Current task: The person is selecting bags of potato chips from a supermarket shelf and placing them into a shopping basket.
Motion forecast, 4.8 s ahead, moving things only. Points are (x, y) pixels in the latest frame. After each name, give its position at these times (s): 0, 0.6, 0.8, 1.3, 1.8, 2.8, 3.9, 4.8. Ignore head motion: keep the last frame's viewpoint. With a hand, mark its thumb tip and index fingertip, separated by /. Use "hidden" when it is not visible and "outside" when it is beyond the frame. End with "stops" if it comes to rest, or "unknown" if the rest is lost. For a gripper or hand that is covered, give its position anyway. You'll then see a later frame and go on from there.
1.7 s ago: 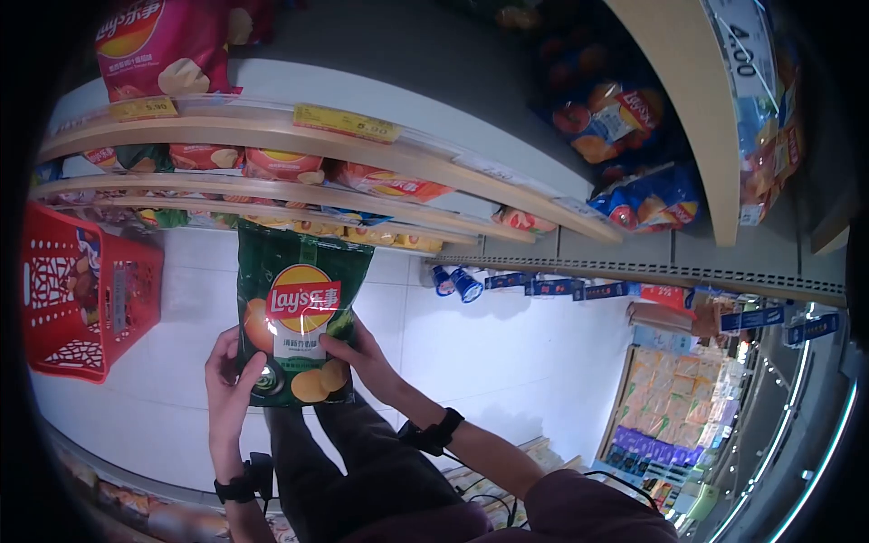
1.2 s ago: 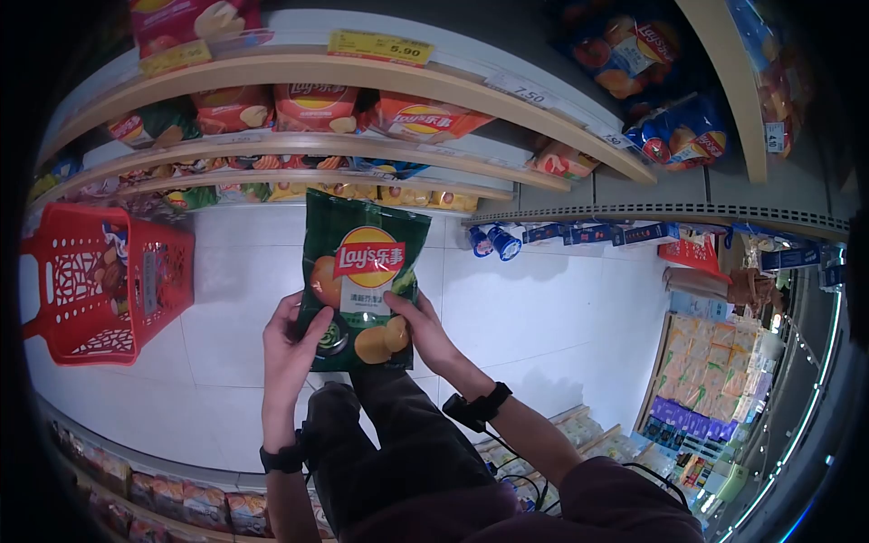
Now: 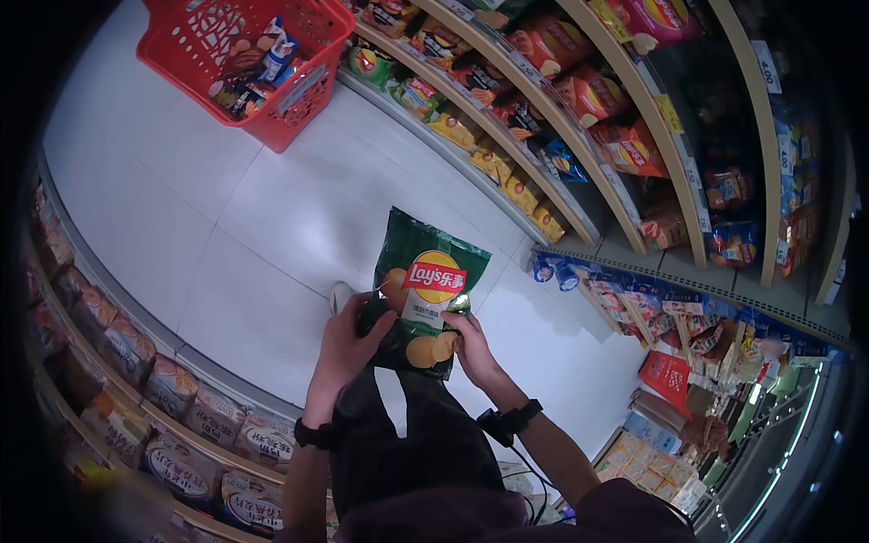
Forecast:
dark green Lay's wasabi chip bag: (426, 295) (387, 329) (396, 345) (393, 368) (349, 243) outside hidden hidden
left hand: (388, 317)/(374, 301) (343, 368)/(331, 342) (348, 375)/(336, 342) (344, 417)/(331, 372) (300, 311)/(292, 267) outside unknown
right hand: (445, 315)/(435, 302) (412, 357)/(410, 325) (424, 379)/(421, 337) (444, 413)/(435, 341) (413, 272)/(405, 216) outside unknown

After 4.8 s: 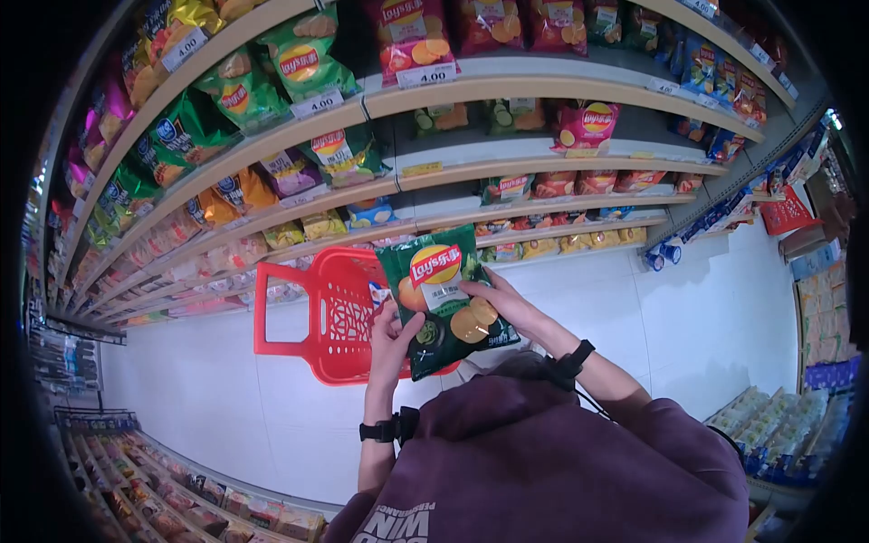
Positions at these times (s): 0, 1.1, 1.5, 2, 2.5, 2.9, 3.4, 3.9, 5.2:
dark green Lay's wasabi chip bag: (443, 295) (446, 316) (458, 329) (458, 326) (467, 311) (470, 312) (462, 324) (464, 322) (475, 300)
left hand: (420, 317)/(412, 299) (421, 331)/(410, 315) (435, 341)/(420, 328) (437, 338)/(430, 326) (466, 338)/(448, 316) (464, 332)/(448, 316) (456, 340)/(443, 326) (457, 337)/(444, 323) (478, 313)/(464, 307)
right hand: (464, 286)/(464, 272) (464, 303)/(457, 295) (473, 316)/(468, 310) (471, 313)/(468, 312) (485, 329)/(484, 300) (484, 329)/(487, 305) (479, 335)/(480, 314) (480, 331)/(482, 311) (529, 168)/(533, 162)

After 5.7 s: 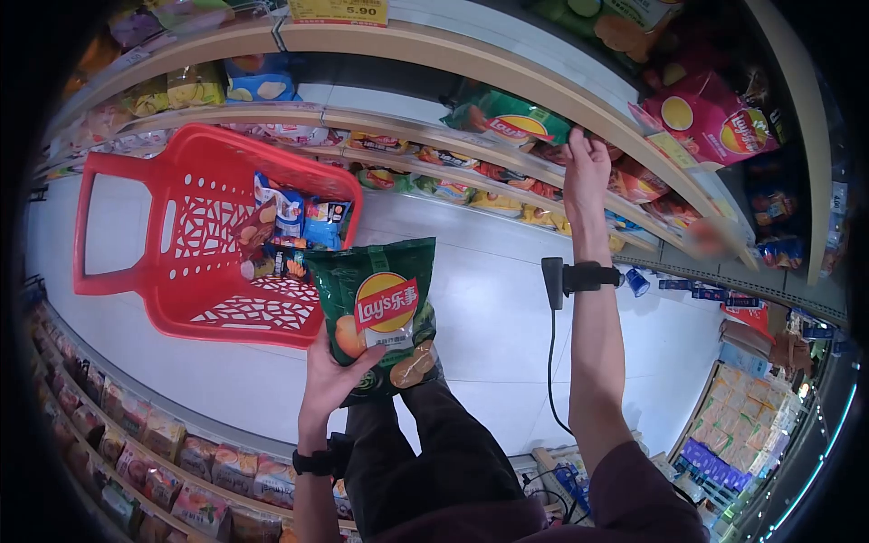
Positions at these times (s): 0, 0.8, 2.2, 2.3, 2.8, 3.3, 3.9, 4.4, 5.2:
dark green Lay's wasabi chip bag: (380, 318) (386, 304) (403, 302) (417, 314) (440, 320) (429, 320) (469, 263) (479, 271) (448, 278)
green Lay's seaweed chip bag: (511, 124) (562, 149) (600, 248) (642, 259) (736, 227) (719, 184) (734, 188) stops
left hand: (381, 348)/(362, 318) (384, 338)/(363, 305) (397, 329)/(368, 300) (411, 341)/(388, 309) (435, 350)/(415, 318) (426, 349)/(400, 317) (464, 296)/(446, 265) (450, 255)/(442, 251) (443, 326)/(426, 283)
right hand: (577, 127)/(575, 122) (614, 195)/(609, 179) (677, 249)/(670, 253) (719, 263)/(712, 266) (780, 216)/(771, 210) (763, 172)/(753, 167) (764, 218)/(763, 214) (505, 263)/(493, 255) (486, 279)/(482, 252)

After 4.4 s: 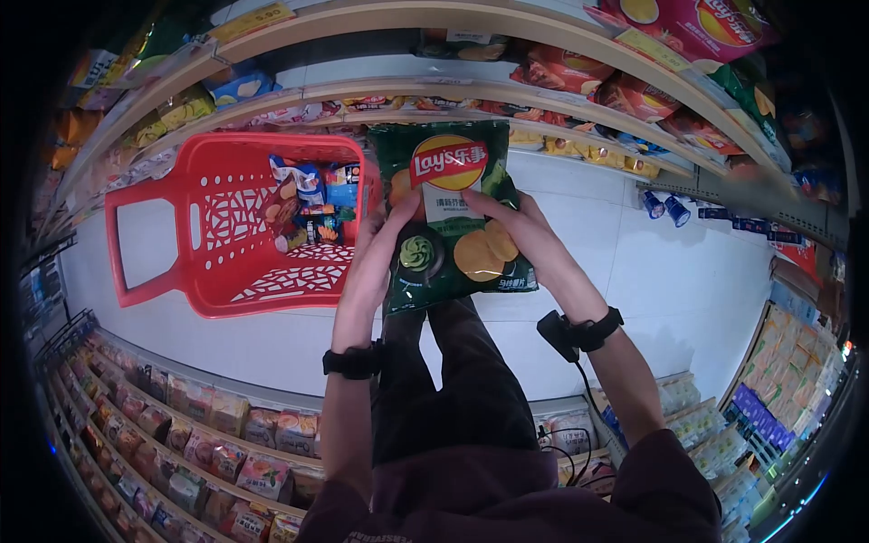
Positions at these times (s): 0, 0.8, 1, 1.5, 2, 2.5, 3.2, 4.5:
dark green Lay's wasabi chip bag: (451, 210) (419, 222) (442, 241) (499, 244) (432, 247) (352, 300) (448, 237) (462, 58)
left hand: (412, 200)/(417, 196) (415, 269)/(396, 230) (434, 273)/(405, 228) (503, 307)/(451, 241) (394, 234)/(413, 220) (354, 260)/(411, 227) (433, 264)/(415, 221) (439, 62)/(424, 48)
right hand: (468, 199)/(471, 192) (453, 217)/(459, 190) (477, 192)/(441, 198) (521, 227)/(460, 230) (464, 270)/(472, 218) (397, 383)/(379, 306) (469, 280)/(473, 218) (482, 77)/(494, 49)

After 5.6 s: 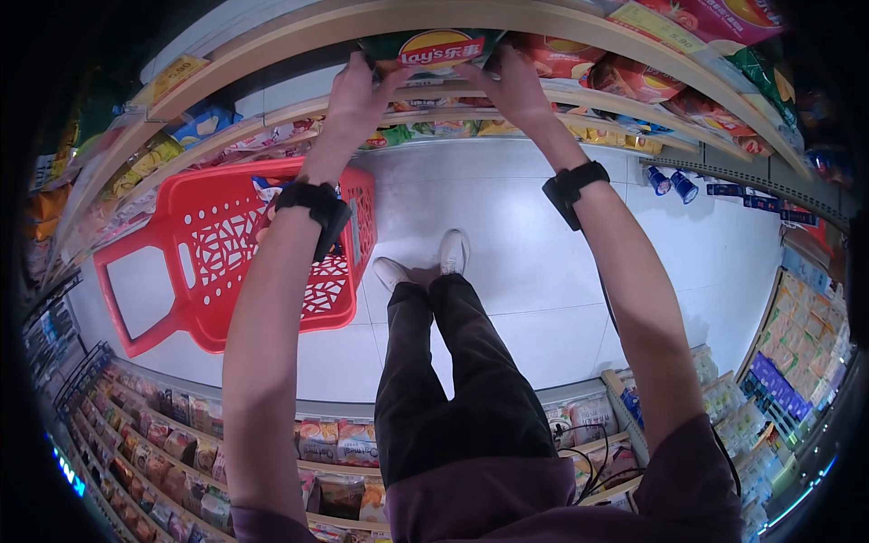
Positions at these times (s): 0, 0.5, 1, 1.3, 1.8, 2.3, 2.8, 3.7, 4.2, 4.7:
left hand: (411, 71)/(376, 64) (415, 78)/(388, 68) (363, 29)/(352, 17) (360, 18)/(341, 8) (410, 62)/(370, 51) (394, 80)/(418, 32) (406, 93)/(355, 59) (401, 56)/(375, 49) (411, 33)/(391, 28) (402, 66)/(353, 33)
right hand: (456, 69)/(485, 55) (460, 68)/(487, 47) (500, 25)/(508, 15) (504, 17)/(505, 13) (458, 51)/(492, 26) (490, 72)/(441, 40) (453, 85)/(496, 43) (462, 51)/(490, 36) (472, 28)/(480, 15) (466, 69)/(506, 26)

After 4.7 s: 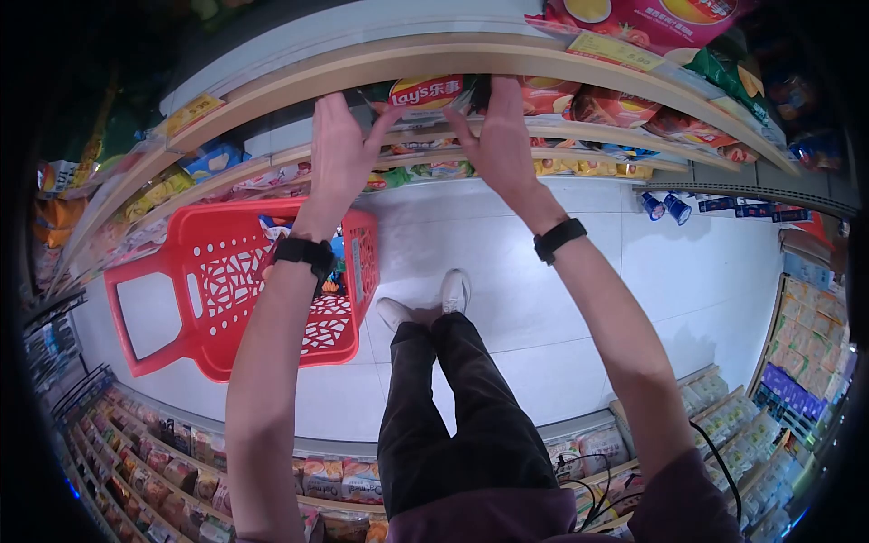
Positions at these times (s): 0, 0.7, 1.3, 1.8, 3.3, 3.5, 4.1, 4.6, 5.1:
green Lay's seaweed chip bag: (729, 77) (729, 77) (729, 77) (729, 77) (727, 80) (700, 80) (767, 116) (751, 171) (771, 293)
left hand: (394, 111)/(351, 81) (398, 153)/(412, 93) (346, 307)/(333, 273) (321, 453)/(317, 453) (766, 137)/(745, 81) (753, 127)/(722, 74) (776, 125)/(752, 116) (787, 237)/(766, 168) (775, 330)/(769, 282)
right hand: (451, 111)/(484, 69) (458, 133)/(435, 88) (512, 263)/(517, 222) (538, 347)/(551, 319) (769, 93)/(773, 78) (738, 58)/(725, 51) (806, 113)/(780, 94) (798, 221)/(772, 162) (820, 279)/(816, 267)

